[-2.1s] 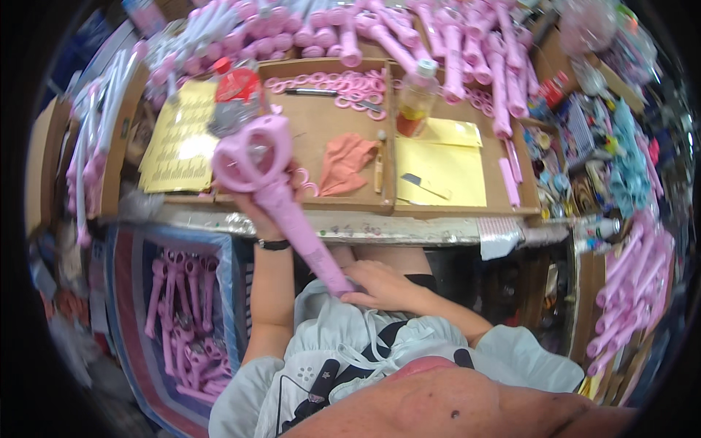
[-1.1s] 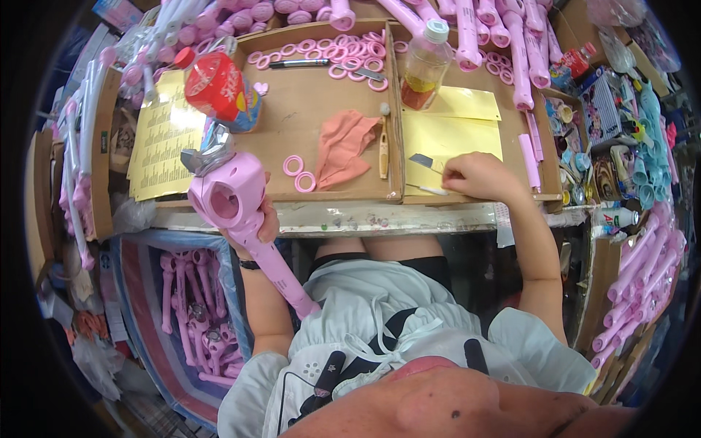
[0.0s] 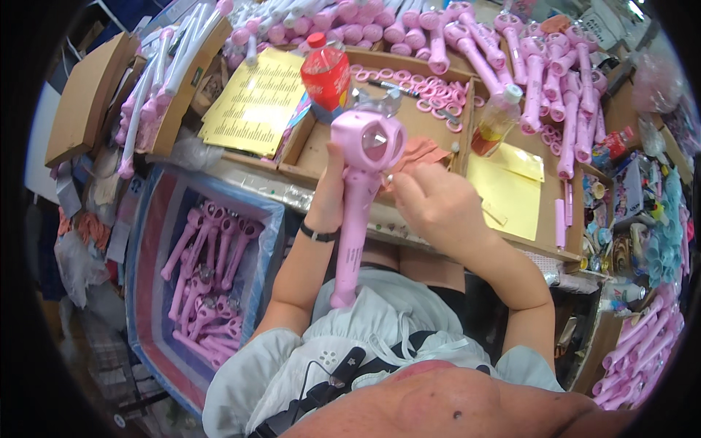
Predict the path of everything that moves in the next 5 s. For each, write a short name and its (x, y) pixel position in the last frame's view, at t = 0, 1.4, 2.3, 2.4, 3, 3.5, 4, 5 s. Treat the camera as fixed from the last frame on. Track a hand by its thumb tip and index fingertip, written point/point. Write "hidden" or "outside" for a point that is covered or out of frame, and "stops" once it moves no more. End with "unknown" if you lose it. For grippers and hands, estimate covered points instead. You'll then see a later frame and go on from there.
pink toy wand with silver crown: (360, 188) (361, 201) (366, 203) (369, 203) (371, 202) (368, 201) (361, 200) (339, 187)
small thin white-handled tool: (390, 178) (405, 204) (405, 211) (412, 209) (418, 210) (409, 208) (409, 213) (383, 192)
left hand: (318, 140)/(373, 146) (357, 209)/(348, 164) (365, 214)/(354, 163) (371, 219)/(356, 164) (368, 209)/(357, 161) (369, 208)/(353, 162) (353, 195)/(351, 161) (285, 144)/(359, 139)
right hand: (405, 193)/(411, 191) (410, 202)/(409, 201) (410, 210)/(414, 204) (412, 209)/(410, 208) (408, 219)/(413, 209) (404, 211)/(408, 207) (405, 211)/(408, 205) (402, 207)/(406, 196)

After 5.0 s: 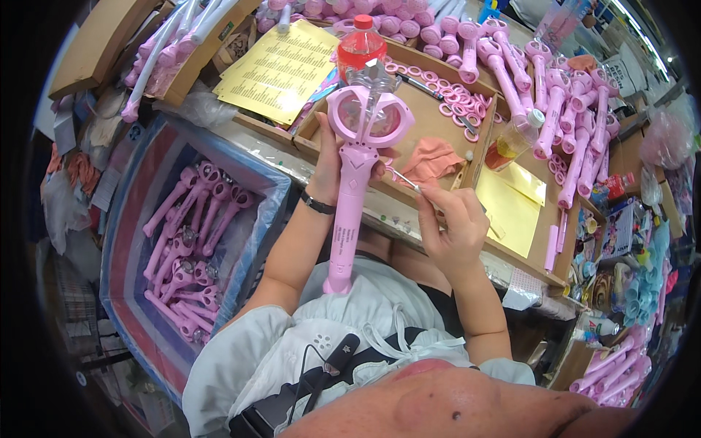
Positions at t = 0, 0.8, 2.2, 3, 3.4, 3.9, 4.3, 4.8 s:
pink toy wand with silver crown: (356, 170) (365, 176) (382, 186) (393, 190) (387, 188) (390, 186) (392, 196) (393, 199)
small thin white-handled tool: (411, 183) (400, 177) (426, 196) (436, 206) (432, 206) (436, 203) (425, 219) (432, 217)
left hand: (311, 115)/(384, 127) (325, 136)/(379, 142) (379, 188)/(372, 143) (398, 204)/(384, 150) (384, 189)/(379, 151) (388, 187)/(385, 150) (395, 181)/(390, 161) (395, 184)/(389, 170)
right hand: (421, 201)/(429, 191) (406, 184)/(411, 176) (414, 202)/(421, 199) (425, 212)/(428, 206) (425, 208)/(427, 205) (431, 202)/(435, 197) (420, 218)/(426, 212) (422, 217)/(424, 211)

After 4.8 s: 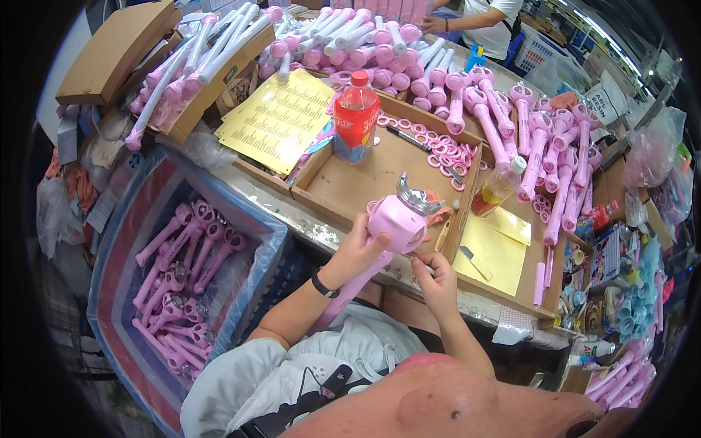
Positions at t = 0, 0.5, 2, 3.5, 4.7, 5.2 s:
pink toy wand with silver crown: (384, 247) (389, 245) (378, 221) (352, 218) (365, 225) (366, 227)
small thin white-handled tool: (422, 264) (422, 263) (410, 298) hidden (400, 224) (401, 229)
left hand: (386, 234)/(381, 220) (394, 243)/(385, 213) (337, 200)/(389, 185) (316, 181)/(365, 169) (367, 204)/(365, 184) (379, 217)/(365, 189)
right hand: (412, 264)/(414, 258) (414, 259)/(414, 260) (372, 310)/(400, 301) (504, 286)/(470, 296) (401, 224)/(404, 218) (400, 231)/(405, 226)

